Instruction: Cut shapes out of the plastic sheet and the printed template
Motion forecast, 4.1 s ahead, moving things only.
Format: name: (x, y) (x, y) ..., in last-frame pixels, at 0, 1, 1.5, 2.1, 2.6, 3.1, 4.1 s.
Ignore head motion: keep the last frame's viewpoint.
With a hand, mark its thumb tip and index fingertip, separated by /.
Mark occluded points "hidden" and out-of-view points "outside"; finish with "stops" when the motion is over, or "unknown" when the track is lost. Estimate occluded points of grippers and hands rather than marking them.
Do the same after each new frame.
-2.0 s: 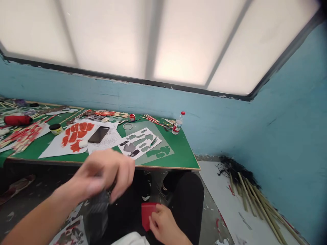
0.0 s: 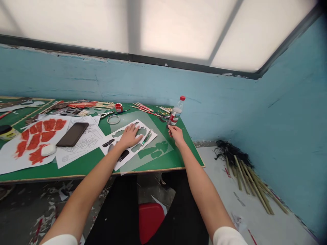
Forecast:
white printed template sheet with cut-out holes: (127, 144) (127, 136) (112, 112) (108, 147) stops
small black patterned paper cutout: (169, 124) (151, 132) (158, 128) (162, 127) (161, 129) (161, 128) hidden
left hand: (141, 132)/(139, 127) (127, 112)/(124, 108) (109, 86)/(104, 81) (146, 123)/(146, 119) (153, 129)/(152, 127) (153, 131)/(152, 129) (163, 133)/(162, 131)
right hand: (167, 125)/(167, 126) (149, 136)/(150, 135) (156, 131)/(157, 130) (160, 127)/(161, 127) stops

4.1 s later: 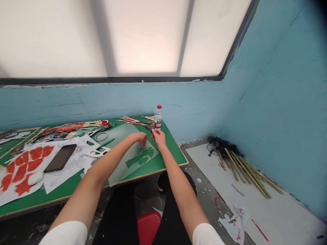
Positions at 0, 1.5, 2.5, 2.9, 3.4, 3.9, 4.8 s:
left hand: (149, 139)/(149, 138) (144, 134)/(145, 133) (147, 136)/(148, 135) stops

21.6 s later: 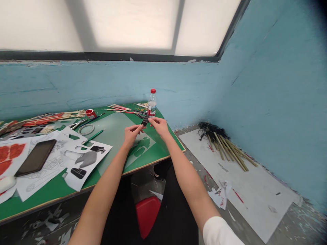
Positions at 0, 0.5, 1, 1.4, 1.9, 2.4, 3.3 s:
small black patterned paper cutout: (145, 121) (145, 121) (146, 121) (146, 121) (143, 128) (142, 130) (140, 128)
right hand: (148, 118)/(148, 119) (148, 118)/(148, 119) (148, 118)/(148, 119) (148, 119)/(148, 120) (144, 125)/(145, 125) (143, 127)/(144, 128) (142, 131)/(143, 132)

